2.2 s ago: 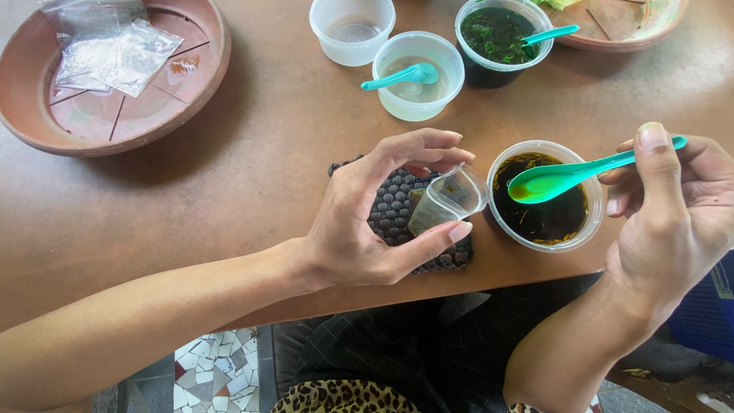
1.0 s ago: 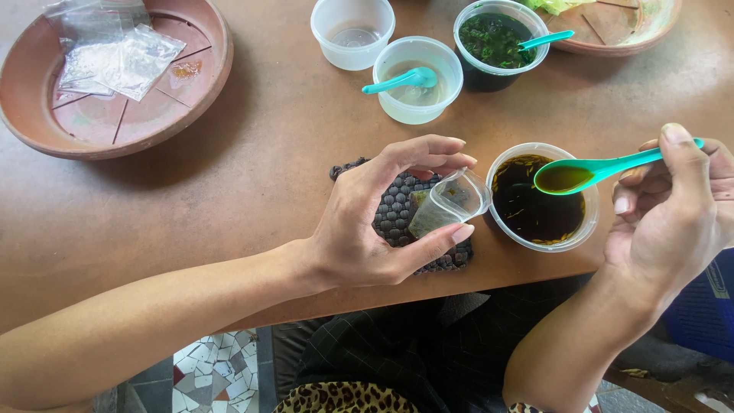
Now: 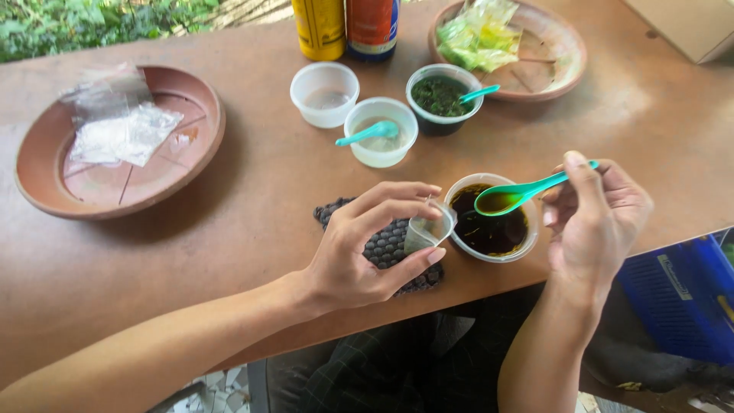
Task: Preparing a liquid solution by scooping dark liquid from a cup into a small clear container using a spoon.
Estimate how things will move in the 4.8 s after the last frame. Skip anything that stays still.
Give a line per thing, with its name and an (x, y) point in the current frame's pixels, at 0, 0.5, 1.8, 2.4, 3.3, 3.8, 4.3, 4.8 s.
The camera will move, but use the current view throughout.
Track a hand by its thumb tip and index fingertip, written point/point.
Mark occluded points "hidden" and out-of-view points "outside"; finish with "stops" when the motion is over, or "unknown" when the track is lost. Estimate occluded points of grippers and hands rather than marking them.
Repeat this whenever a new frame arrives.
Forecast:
green plastic spoon: (529, 189) (526, 190) (537, 192) (534, 188) (464, 206) (540, 190) (526, 197) (551, 206)
left hand: (438, 250)/(435, 218) (443, 255)/(430, 183) (440, 252)/(418, 183) stops
right hand: (572, 155)/(562, 181) (569, 155)/(558, 186) (581, 157)/(574, 192) (580, 152)/(569, 185) (483, 199)/(490, 199) (594, 153)/(577, 172) (572, 173)/(560, 186) (613, 192)/(600, 199)

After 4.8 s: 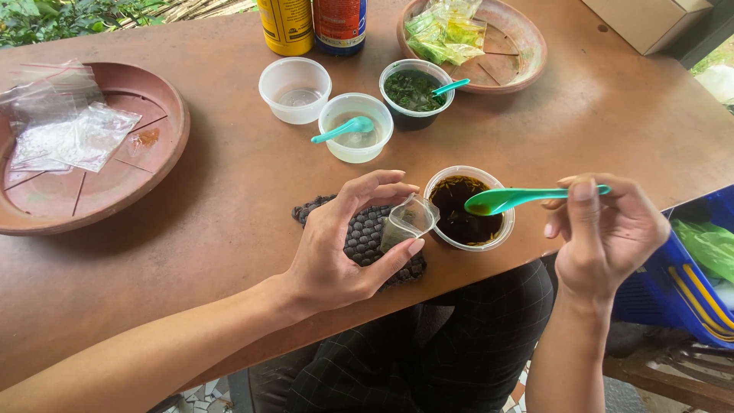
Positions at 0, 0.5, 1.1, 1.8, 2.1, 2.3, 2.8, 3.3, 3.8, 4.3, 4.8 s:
green plastic spoon: (524, 195) (511, 175) (509, 195) (518, 188) (526, 186) (521, 182) (468, 192) (449, 213) (446, 214) (447, 211) (450, 217)
left hand: (418, 244)/(398, 179) (419, 244)/(399, 180) (420, 244)/(398, 182) (420, 248)/(402, 184) (424, 250)/(403, 185) (424, 251)/(403, 186) (424, 250)/(402, 179) (429, 256)/(397, 165) (428, 255)/(417, 201) (428, 256)/(411, 190) (427, 253)/(415, 197)
right hand: (580, 179)/(569, 186) (557, 172)/(553, 176) (554, 172)/(541, 186) (550, 155)/(541, 176) (555, 153)/(547, 172) (547, 146)/(541, 169) (502, 153)/(491, 182) (460, 213)/(465, 208) (458, 218)/(467, 211) (459, 219)/(467, 212) (471, 214)/(476, 217)

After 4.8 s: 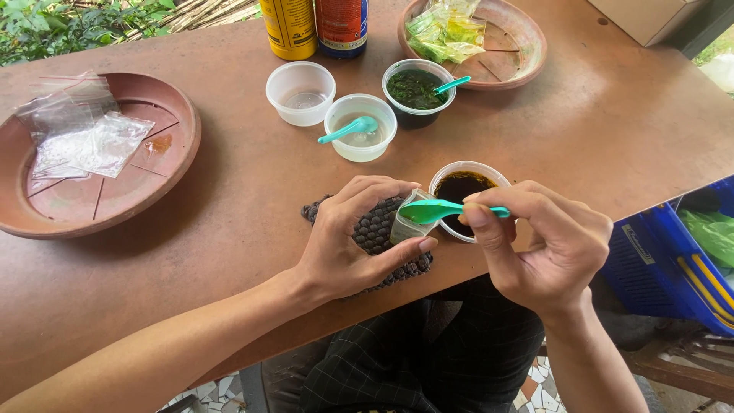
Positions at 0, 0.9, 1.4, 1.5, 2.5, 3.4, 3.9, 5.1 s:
green plastic spoon: (452, 209) (524, 156) (527, 126) (530, 128) (526, 169) (521, 162) (512, 163) (502, 178)
right hand: (472, 205)/(477, 208) (579, 131)/(560, 152) (571, 81)/(561, 109) (577, 88)/(565, 112) (581, 140)/(562, 158) (572, 138)/(551, 151) (558, 136)/(540, 151) (534, 135)/(523, 162)

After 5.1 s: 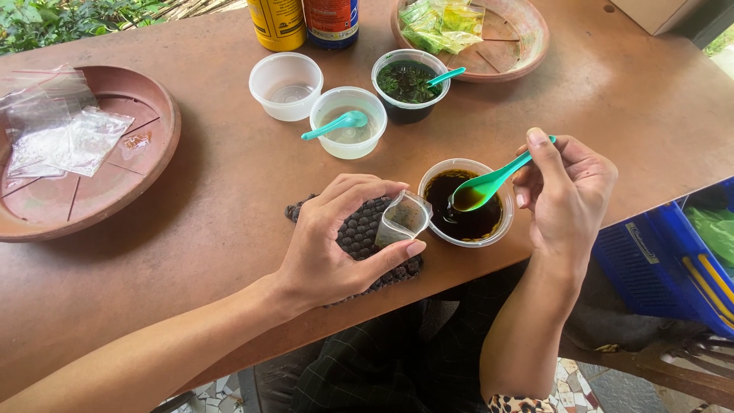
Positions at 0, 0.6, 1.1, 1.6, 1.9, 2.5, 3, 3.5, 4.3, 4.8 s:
green plastic spoon: (499, 177) (525, 171) (508, 162) (467, 175) (450, 194) (518, 155) (508, 167) (506, 166) (496, 181) (517, 177)
right hand: (533, 131)/(521, 160) (568, 130)/(558, 175) (556, 110)/(539, 153) (510, 123)/(497, 159) (479, 181)/(480, 184) (581, 116)/(553, 139) (557, 141)/(542, 155) (552, 142)/(537, 156) (533, 134)/(520, 164) (559, 134)/(545, 169)

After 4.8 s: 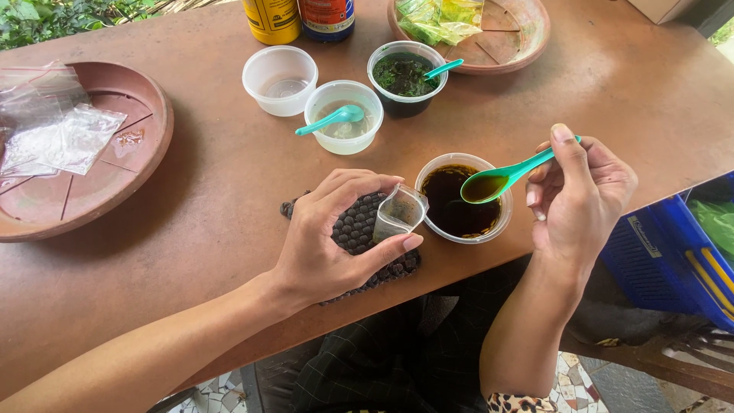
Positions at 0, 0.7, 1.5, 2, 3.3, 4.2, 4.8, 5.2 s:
green plastic spoon: (516, 171) (510, 156) (443, 189) (531, 138) (502, 158) (500, 159) (492, 167) (511, 169)
right hand: (559, 127)/(544, 163) (554, 103)/(536, 138) (471, 183)/(471, 183) (603, 93)/(568, 119) (554, 123)/(530, 141) (551, 124)/(527, 144) (529, 122)/(512, 154) (553, 122)/(539, 157)

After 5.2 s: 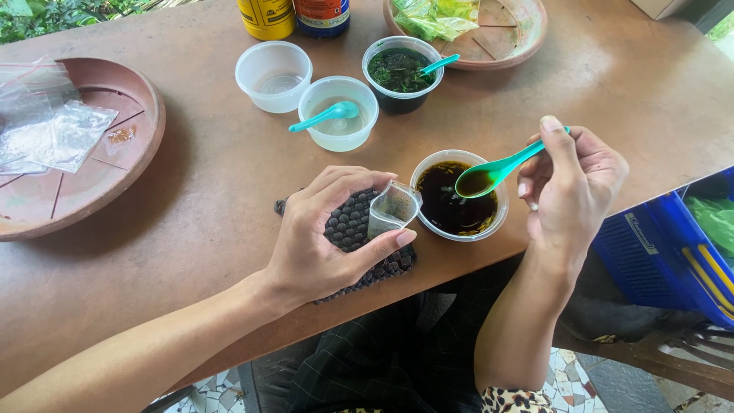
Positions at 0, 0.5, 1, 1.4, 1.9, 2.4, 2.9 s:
green plastic spoon: (507, 165) (522, 160) (495, 152) (427, 182) (524, 184) (471, 206) (460, 217)
right hand: (550, 118)/(535, 154) (564, 116)/(550, 159) (540, 95)/(526, 138) (456, 157)/(455, 170) (587, 189)/(572, 186) (481, 224)/(485, 211) (422, 295)/(476, 270)

